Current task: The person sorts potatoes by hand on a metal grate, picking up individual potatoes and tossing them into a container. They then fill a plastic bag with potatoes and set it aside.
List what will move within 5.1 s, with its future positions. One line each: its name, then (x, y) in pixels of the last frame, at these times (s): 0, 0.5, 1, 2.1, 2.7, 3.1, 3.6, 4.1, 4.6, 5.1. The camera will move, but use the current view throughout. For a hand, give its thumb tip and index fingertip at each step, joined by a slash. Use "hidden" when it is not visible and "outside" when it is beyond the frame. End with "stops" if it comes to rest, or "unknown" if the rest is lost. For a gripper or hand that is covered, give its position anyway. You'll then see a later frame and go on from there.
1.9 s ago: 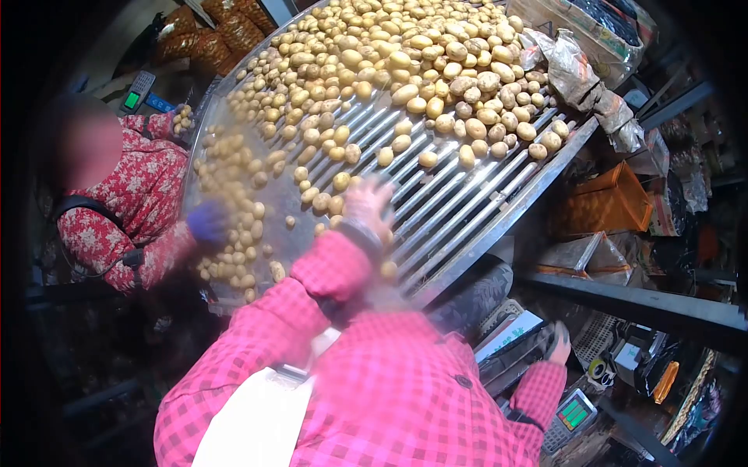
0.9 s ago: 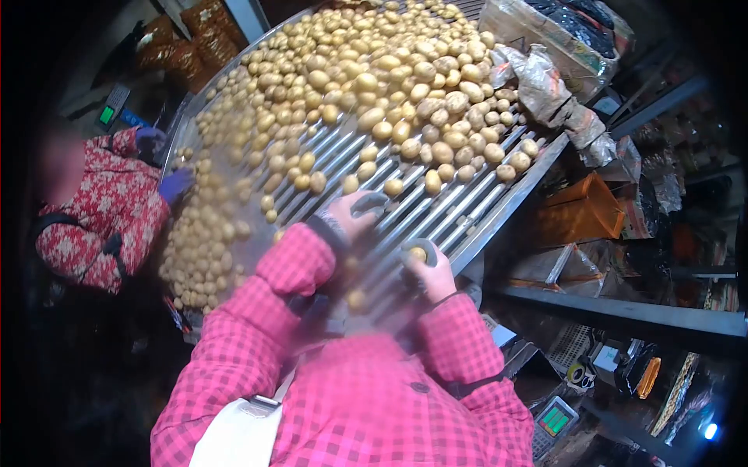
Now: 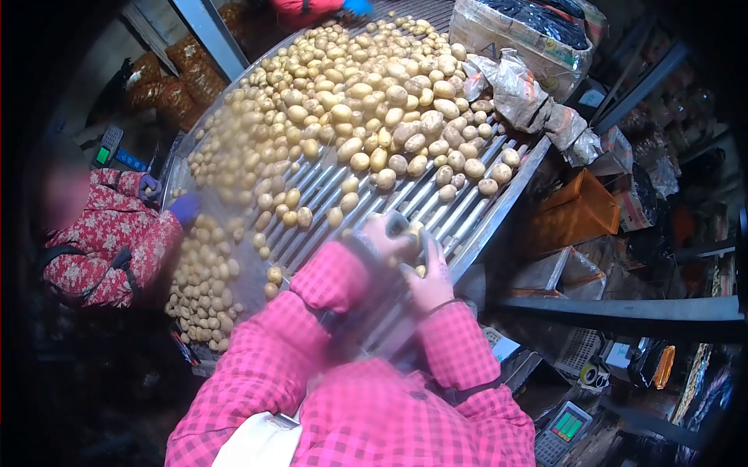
handful of yellow potatoes: (420, 270) (394, 267) (431, 269) (438, 278) (557, 398) hidden hidden hidden hidden hidden
small handful of potatoes: hidden hidden hidden hidden hidden hidden (450, 239) (441, 294) (448, 284) (456, 285)
left hand: (409, 242)/(404, 225) (396, 172)/(386, 160) (401, 251)/(405, 235) (405, 236)/(410, 206) (512, 359)/(535, 335) (431, 190)/(435, 165) (444, 245)/(449, 220) (420, 211)/(427, 190) (352, 164)/(348, 143) (403, 223)/(404, 206)
right hand: (407, 264)/(423, 236) (395, 280)/(406, 250) (445, 263)/(427, 246) (462, 260)/(434, 249) (565, 406)/(569, 401) (533, 392)/(528, 388) (477, 259)/(460, 249) (442, 270)/(443, 249) (452, 271)/(441, 253) (469, 269)/(450, 257)

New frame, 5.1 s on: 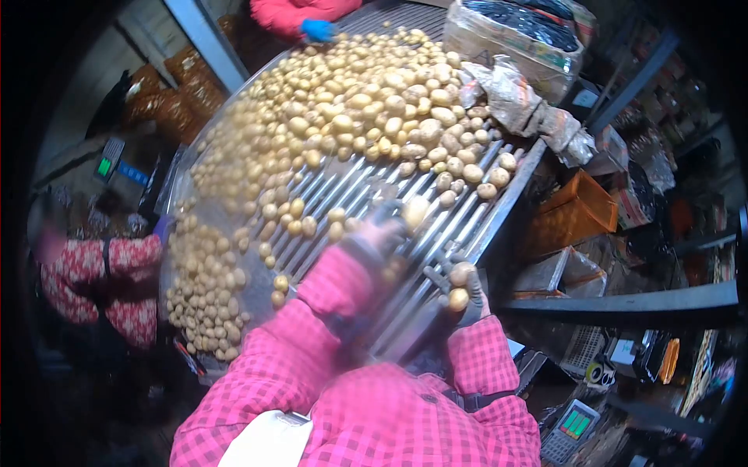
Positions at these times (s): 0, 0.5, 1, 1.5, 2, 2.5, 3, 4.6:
small handful of potatoes: (459, 287) (534, 384) hidden hidden hidden hidden hidden hidden
left hand: (406, 228)/(407, 212) (427, 283)/(435, 257) (343, 246)/(342, 231) (341, 244)/(336, 223) (283, 271)/(280, 256) (302, 212)/(295, 199) (276, 281)/(269, 265) (232, 317)/(215, 309)
right hand: (472, 270)/(453, 260) (543, 379)/(534, 375) (520, 353)/(526, 344) (420, 278)/(421, 265) stops

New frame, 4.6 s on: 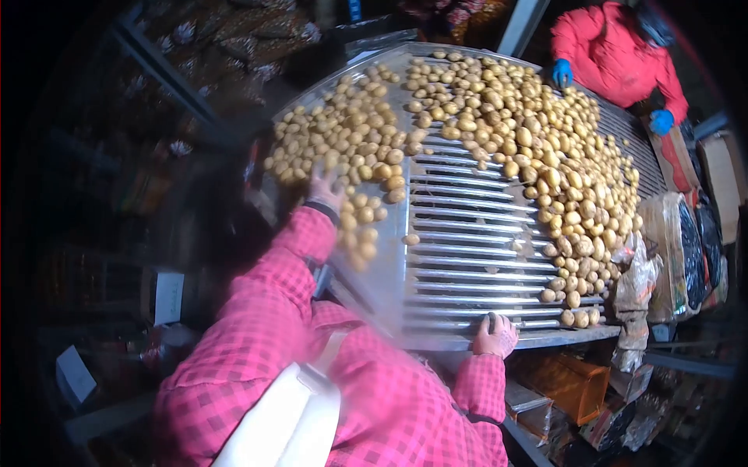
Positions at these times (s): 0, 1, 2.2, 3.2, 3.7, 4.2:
handful of brownish potatoes: hidden hidden (559, 305) (532, 305) (518, 291) (554, 287)
left hand: (340, 187)/(335, 167) (266, 272)/(258, 265) (506, 273)/(509, 265) (542, 290)/(541, 278) (528, 275)/(526, 263) (560, 272)/(552, 260)
right hand: (485, 317)/(491, 313) (478, 323)/(488, 316) (557, 313)/(562, 301) (589, 311)/(588, 302) (578, 257)/(580, 238) (609, 247)/(608, 233)

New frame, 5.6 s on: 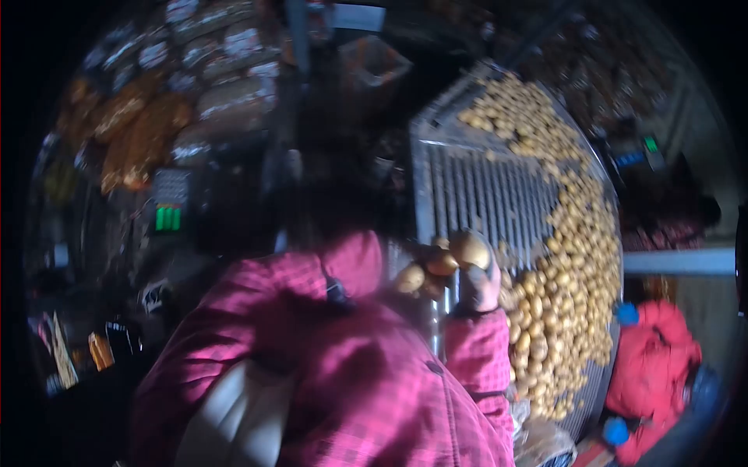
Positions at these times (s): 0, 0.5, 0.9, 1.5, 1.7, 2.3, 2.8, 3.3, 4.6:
rolled-up plastic sack: (451, 427) (451, 427) (451, 427) (451, 427) (451, 427) (451, 427) (451, 427) (451, 427) (517, 376)
handful of brownish potatoes: (410, 279) (288, 166) hidden hidden hidden hidden hidden hidden hidden
large oval potato: (470, 250) (460, 257) (463, 267) (536, 404) outside (326, 444) outside (315, 453) hidden
left hand: (453, 280)/(465, 285) (271, 148)/(288, 152) (271, 172)/(268, 173) (429, 242)/(441, 234) (445, 251)/(446, 237) (449, 215)/(449, 201) (450, 214)/(449, 200) (445, 219)/(446, 209) (443, 227)/(464, 205)
right hand: (475, 273)/(469, 236) (482, 237)/(465, 233) (485, 250)/(470, 247) (540, 420)/(541, 395) outside (332, 452)/(338, 450) outside outside (543, 359)/(560, 356)

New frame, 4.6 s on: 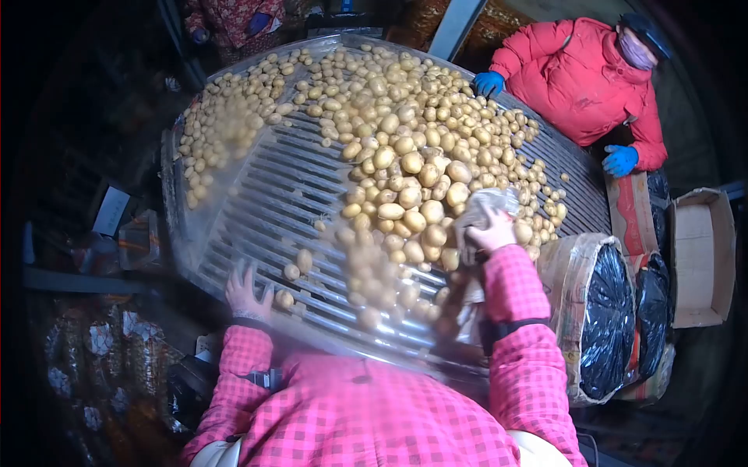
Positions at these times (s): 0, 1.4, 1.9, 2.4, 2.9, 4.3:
rolled-up plastic sack: (477, 259) (432, 254) (492, 294) (458, 241) (373, 216) (499, 279)
right hand: (471, 230)/(484, 202) (439, 276)/(459, 239) (504, 281)/(524, 282) (451, 211)/(456, 193) (377, 221)/(377, 187) (487, 308)/(505, 282)

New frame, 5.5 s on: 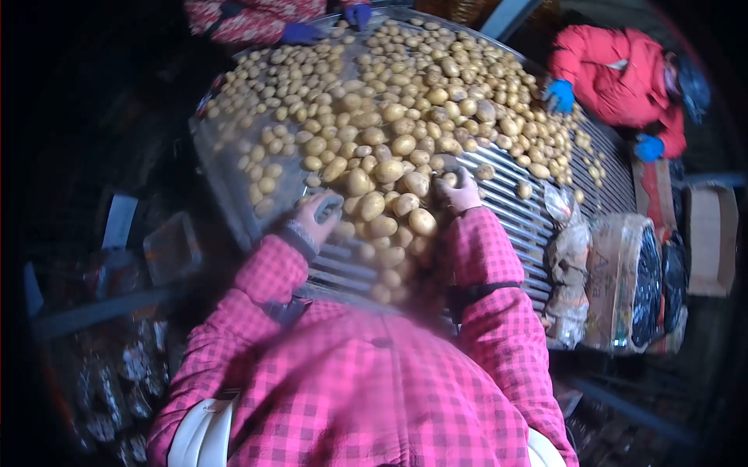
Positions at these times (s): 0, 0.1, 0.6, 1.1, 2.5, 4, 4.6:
pair of pale potatoes: (449, 180) (476, 198) (456, 321) (456, 305) hidden hidden hidden
brownish potato: hidden hidden hidden hidden hidden (490, 246) (411, 240)
left hand: (339, 216)/(341, 200) (355, 200)/(358, 183) (425, 238)/(433, 214) (443, 289)/(463, 261) (424, 220)/(433, 186) (374, 229)/(392, 209) (387, 219)/(399, 203)
right hand: (439, 180)/(448, 169) (482, 192)/(484, 185) (474, 320)/(473, 300) (482, 304)/(474, 279) (413, 246)/(429, 217) (485, 237)/(490, 230) (408, 247)/(419, 240)

